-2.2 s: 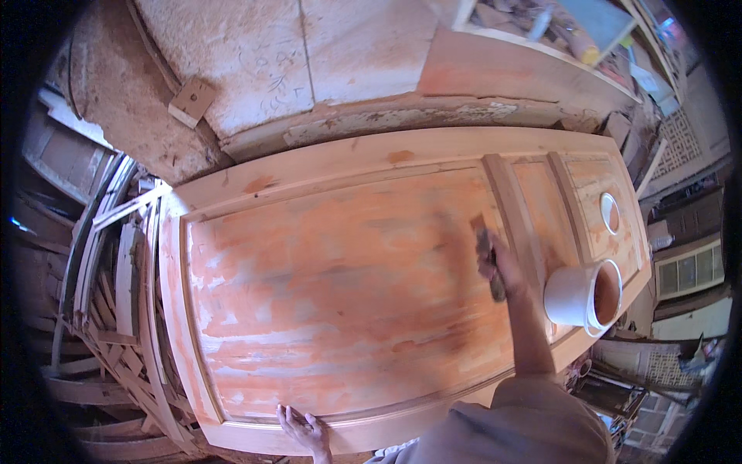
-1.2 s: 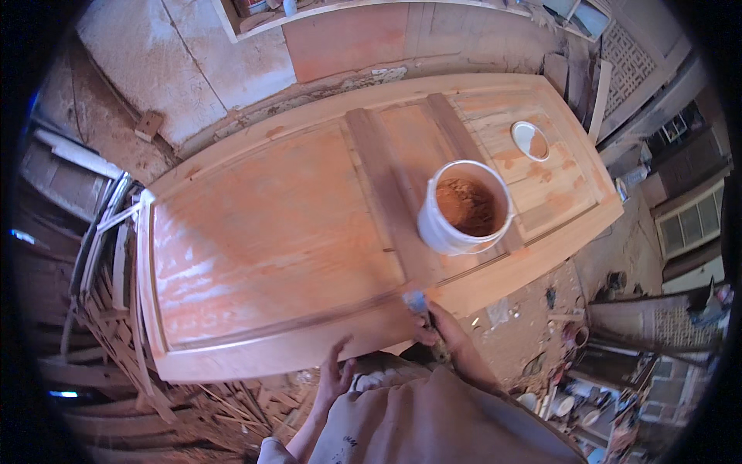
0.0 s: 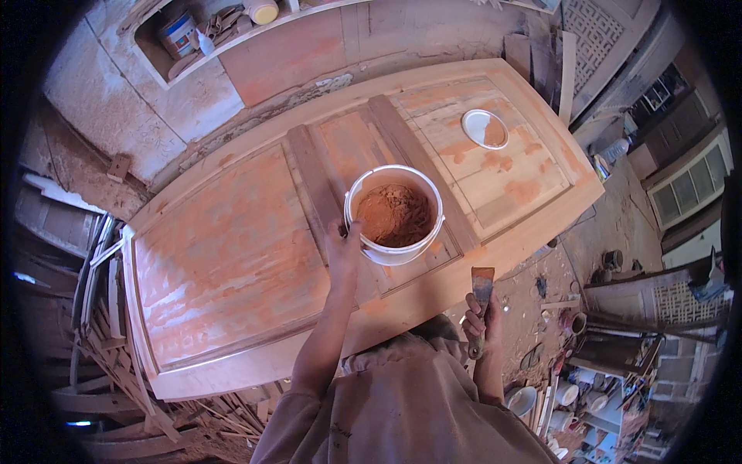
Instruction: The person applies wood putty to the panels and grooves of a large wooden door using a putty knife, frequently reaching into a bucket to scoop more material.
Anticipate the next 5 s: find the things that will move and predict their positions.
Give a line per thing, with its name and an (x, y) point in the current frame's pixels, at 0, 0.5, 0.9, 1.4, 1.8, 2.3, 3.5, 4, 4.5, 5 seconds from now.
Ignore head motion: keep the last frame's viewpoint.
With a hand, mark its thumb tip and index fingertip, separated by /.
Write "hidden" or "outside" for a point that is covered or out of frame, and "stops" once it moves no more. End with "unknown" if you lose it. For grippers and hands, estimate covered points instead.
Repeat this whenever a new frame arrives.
putty knife: (479, 309) (507, 250) (480, 224) (327, 165) (305, 140) (308, 134) (306, 121) (318, 118) (376, 139) (411, 120)
white bucket of wood putty: (394, 215) (385, 213) (282, 264) (245, 316) (251, 319) (238, 299) stops
left hand: (359, 221)/(354, 225) (346, 221)/(344, 222) (243, 290)/(242, 287) (209, 346)/(210, 347) (212, 352)/(215, 352) (203, 327)/(191, 334) (209, 327)/(202, 336) (210, 334)/(203, 341) (210, 331)/(201, 337) (203, 334)/(195, 337)
right hand: (495, 290)/(477, 291) (515, 229)/(504, 239) (484, 201)/(473, 213) (314, 155)/(318, 144) (298, 134)/(300, 129) (302, 128)/(304, 126) (300, 125)/(301, 124) (317, 122)/(318, 120) (368, 119)/(364, 129) (398, 112)/(399, 108)

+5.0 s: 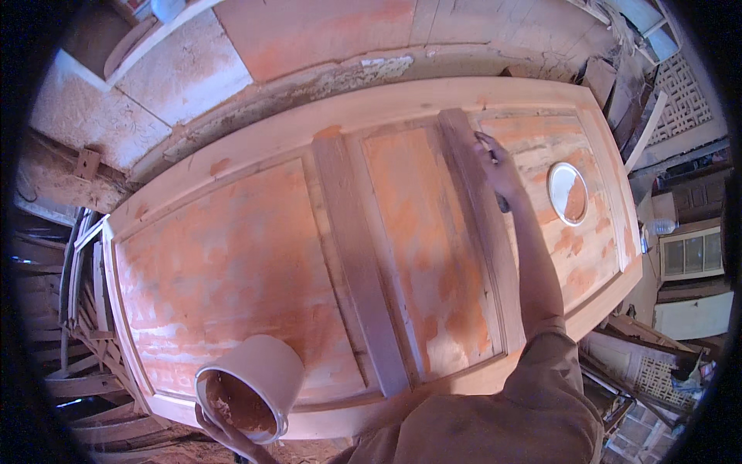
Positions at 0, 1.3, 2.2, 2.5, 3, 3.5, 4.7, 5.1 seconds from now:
putty knife: (492, 162) (457, 125) (468, 120) (454, 103) (527, 193) (566, 364) (466, 364) (456, 374)
right hand: (479, 148)/(477, 137) (453, 120)/(453, 115) (455, 119)/(463, 120) (446, 100)/(451, 104) (503, 178)/(493, 173) (580, 347)/(571, 340) (468, 351)/(479, 329) (450, 360)/(451, 341)

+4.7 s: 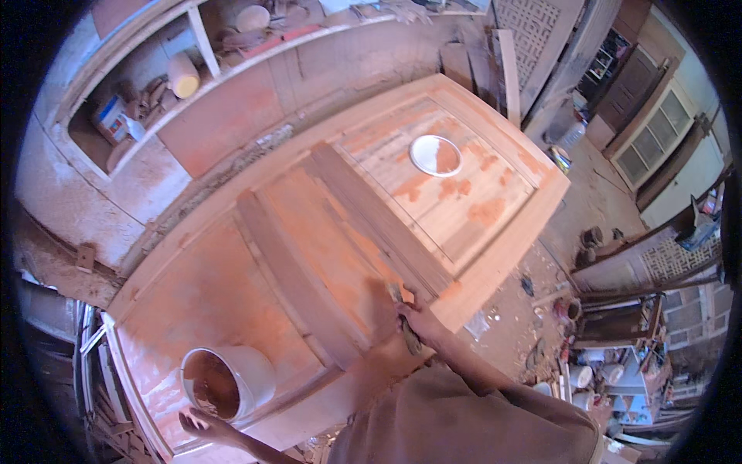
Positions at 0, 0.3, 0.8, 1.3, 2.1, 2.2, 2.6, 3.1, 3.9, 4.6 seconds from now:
putty knife: (405, 320) (391, 326) (353, 341) (367, 345) (430, 273) (413, 267) (375, 291) (362, 296) (374, 282) (382, 274)
left hand: (188, 411)/(180, 414) (243, 427)/(225, 426) (371, 355)/(342, 341) (366, 357)/(352, 343) (303, 410)/(298, 405) (294, 419)/(292, 417) (310, 408)/(306, 404) (311, 405)/(305, 401) (314, 406)/(308, 402) (317, 401)/(310, 399)
right hand: (395, 306)/(402, 288) (376, 314)/(372, 300) (328, 314)/(329, 301) (371, 331)/(353, 314) (412, 269)/(413, 267) (398, 264)/(401, 258) (387, 279)/(392, 258) (382, 281)/(389, 263) (386, 272)/(385, 249) (384, 270)/(385, 257)

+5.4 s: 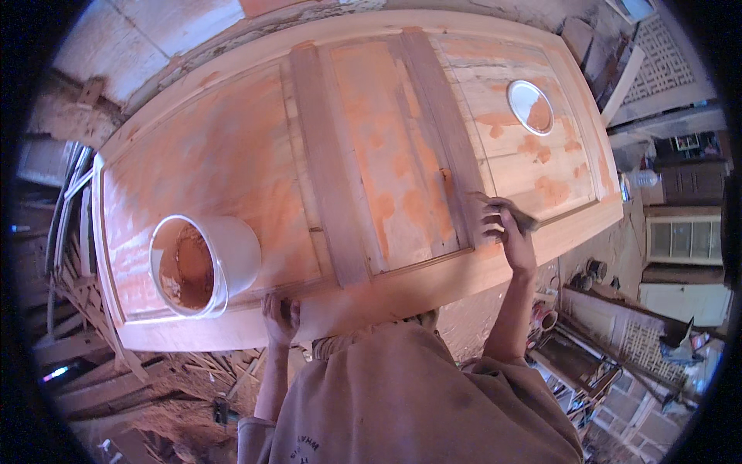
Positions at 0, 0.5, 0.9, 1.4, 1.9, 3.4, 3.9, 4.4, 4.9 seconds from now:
putty knife: (510, 213) (520, 209) (468, 170) (445, 172) (447, 170) (453, 155) (453, 162) (454, 163) (425, 129)
left hand: (297, 300)/(286, 302) (288, 303)/(281, 299) (331, 349)/(327, 348) (384, 324)/(373, 320) (386, 324)/(376, 316) (388, 321)/(376, 315) (390, 321)/(377, 316) (394, 319)/(378, 315) (395, 317)/(379, 313)
right hand: (508, 214)/(490, 203) (511, 193)/(512, 190) (470, 177)/(463, 156) (452, 179)/(441, 161) (452, 176)/(441, 160) (460, 160)/(456, 155) (454, 166)/(449, 159) (455, 162)/(457, 155) (449, 167)/(448, 155)

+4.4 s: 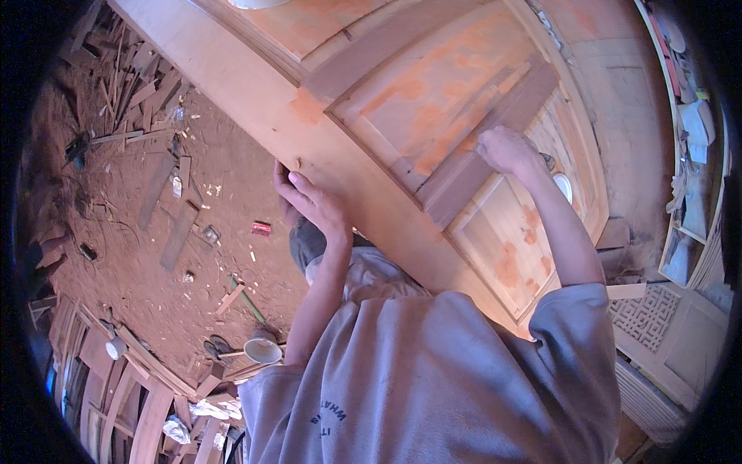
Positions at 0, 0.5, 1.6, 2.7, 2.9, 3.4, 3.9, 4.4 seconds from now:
putty knife: (481, 148) (501, 99) (475, 162) (470, 159) (471, 158) (476, 160) (502, 146) (478, 150)
right hand: (484, 148)/(489, 148) (480, 141)/(489, 135) (472, 165)/(472, 142) (471, 162)/(471, 149) (474, 160)/(475, 156) (479, 161)/(481, 159) (495, 156)/(496, 150) (478, 157)/(478, 137)

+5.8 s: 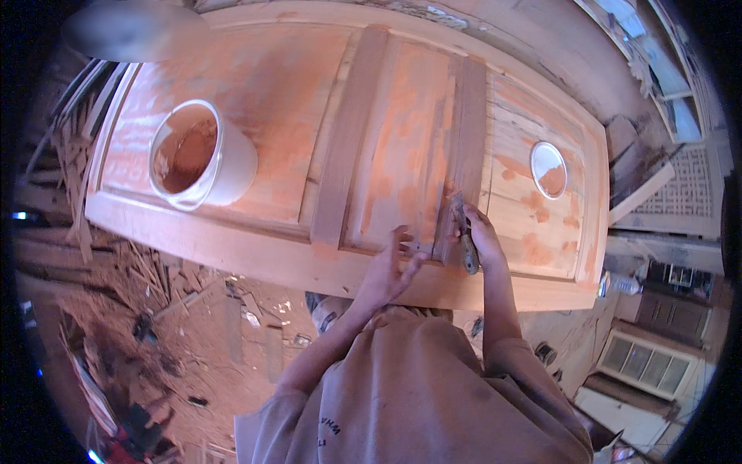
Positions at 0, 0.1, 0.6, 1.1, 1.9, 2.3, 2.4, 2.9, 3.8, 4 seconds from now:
putty knife: (465, 233) (461, 235) (436, 230) (400, 214) (404, 184) (395, 182) stops
left hand: (416, 254)/(399, 230) (439, 256)/(424, 227) (431, 241)/(430, 218) (398, 217)/(393, 209) (399, 197)/(408, 171) (316, 210)/(314, 188) (306, 219)/(302, 198) (301, 225)/(296, 205) stops
right hand: (466, 205)/(455, 207) (464, 205)/(455, 205) (449, 218)/(458, 208) (417, 216)/(435, 195) (414, 199)/(437, 182) stops

